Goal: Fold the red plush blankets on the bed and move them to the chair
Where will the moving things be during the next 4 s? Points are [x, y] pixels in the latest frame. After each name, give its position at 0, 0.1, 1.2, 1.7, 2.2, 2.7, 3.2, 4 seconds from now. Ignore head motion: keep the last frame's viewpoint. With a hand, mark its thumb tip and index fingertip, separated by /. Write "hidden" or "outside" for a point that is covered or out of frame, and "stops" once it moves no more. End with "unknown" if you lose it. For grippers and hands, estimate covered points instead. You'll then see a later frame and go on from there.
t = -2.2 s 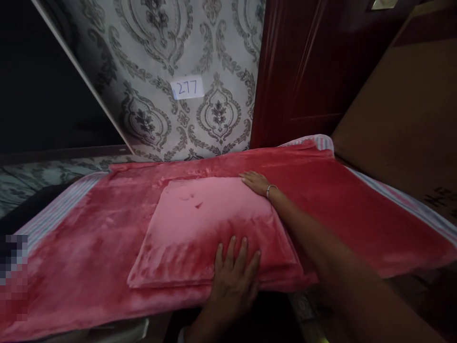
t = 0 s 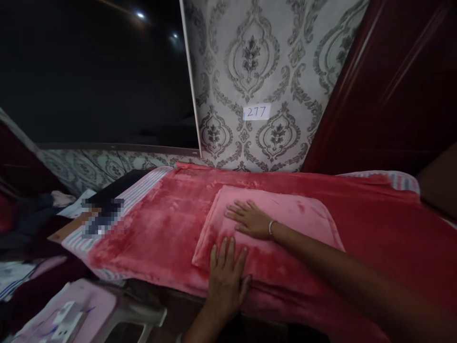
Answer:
left hand: [248, 270]/[246, 247] [248, 270]/[246, 248] [249, 271]/[248, 248] [244, 265]/[246, 244] [286, 280]/[290, 256] [329, 315]/[337, 285] [340, 330]/[344, 289] [271, 287]/[274, 265]
right hand: [233, 228]/[223, 215] [234, 220]/[226, 207] [216, 207]/[212, 199] [221, 194]/[219, 183] [291, 229]/[283, 211] [292, 200]/[287, 193] [298, 190]/[297, 182] [269, 198]/[266, 193]

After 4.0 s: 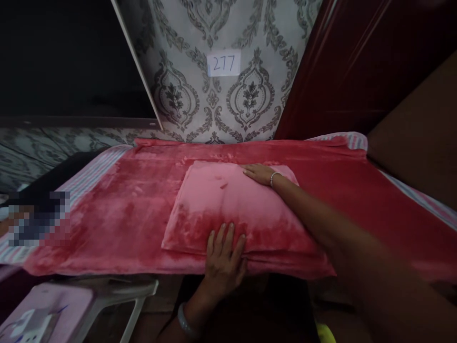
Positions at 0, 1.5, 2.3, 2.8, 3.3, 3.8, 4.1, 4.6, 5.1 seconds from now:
left hand: [242, 255]/[244, 236] [222, 250]/[216, 229] [222, 249]/[215, 228] [231, 249]/[229, 225] [258, 252]/[262, 230] [257, 251]/[261, 229] [269, 241]/[284, 217] [285, 194]/[294, 183] [280, 165]/[281, 163]
right hand: [241, 171]/[238, 166] [195, 185]/[190, 174] [184, 174]/[181, 167] [233, 206]/[225, 189] [263, 167]/[260, 163] [276, 181]/[271, 170] [273, 236]/[265, 216] stops

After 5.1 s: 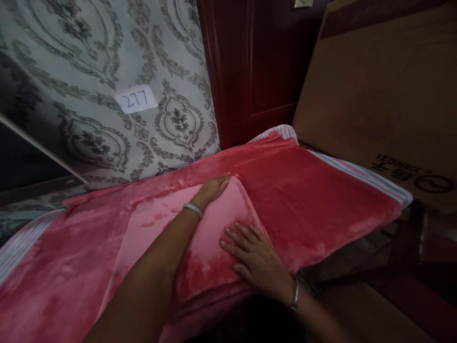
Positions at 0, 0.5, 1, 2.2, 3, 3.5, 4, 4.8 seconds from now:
left hand: [227, 181]/[231, 177] [219, 241]/[231, 223] [192, 198]/[197, 189] [173, 266]/[180, 239] [202, 308]/[200, 277] [189, 318]/[187, 291] [159, 330]/[154, 303] [162, 323]/[159, 299]
right hand: [230, 267]/[218, 244] [197, 290]/[181, 277] [197, 289]/[180, 273] [209, 275]/[195, 254] [229, 254]/[217, 235] [178, 284]/[161, 267] [141, 294]/[120, 291] [134, 229]/[133, 219]

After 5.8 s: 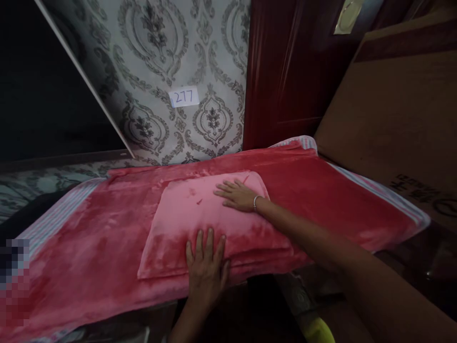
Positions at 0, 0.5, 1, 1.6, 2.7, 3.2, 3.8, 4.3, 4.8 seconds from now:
left hand: [224, 258]/[225, 237] [223, 256]/[224, 235] [254, 219]/[261, 197] [258, 191]/[260, 181] [219, 197]/[220, 183] [220, 206]/[219, 191] [200, 213]/[198, 197] [192, 211]/[194, 200] [168, 208]/[165, 198]
right hand: [221, 205]/[213, 194] [250, 193]/[244, 183] [245, 254]/[236, 232] [245, 255]/[237, 232] [247, 252]/[239, 231] [257, 259]/[243, 241] [215, 261]/[195, 251] [219, 262]/[202, 247] unknown

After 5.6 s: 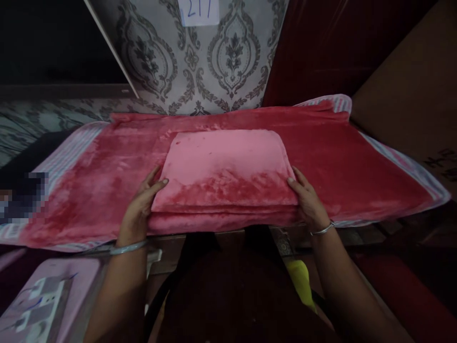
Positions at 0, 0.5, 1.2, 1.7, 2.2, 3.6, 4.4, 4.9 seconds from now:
folded red plush blanket: [226, 168] [227, 162] [231, 167] [230, 168] [229, 179] [277, 125] hidden hidden
left hand: [170, 178]/[161, 166] [164, 156]/[162, 141] [186, 189]/[171, 173] [187, 183]/[167, 165] [184, 204]/[173, 187] unknown
right hand: [287, 177]/[287, 165] [285, 153]/[286, 134] [294, 161]/[292, 154] [287, 178]/[282, 179] [264, 183]/[271, 177] [275, 168]/[294, 155] unknown

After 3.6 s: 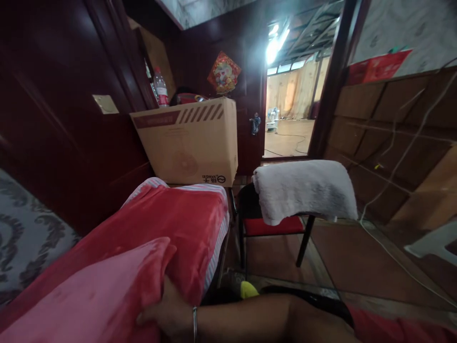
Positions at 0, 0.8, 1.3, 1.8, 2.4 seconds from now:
folded red plush blanket: [86, 300] [323, 160] [314, 178] [319, 175] [292, 189]

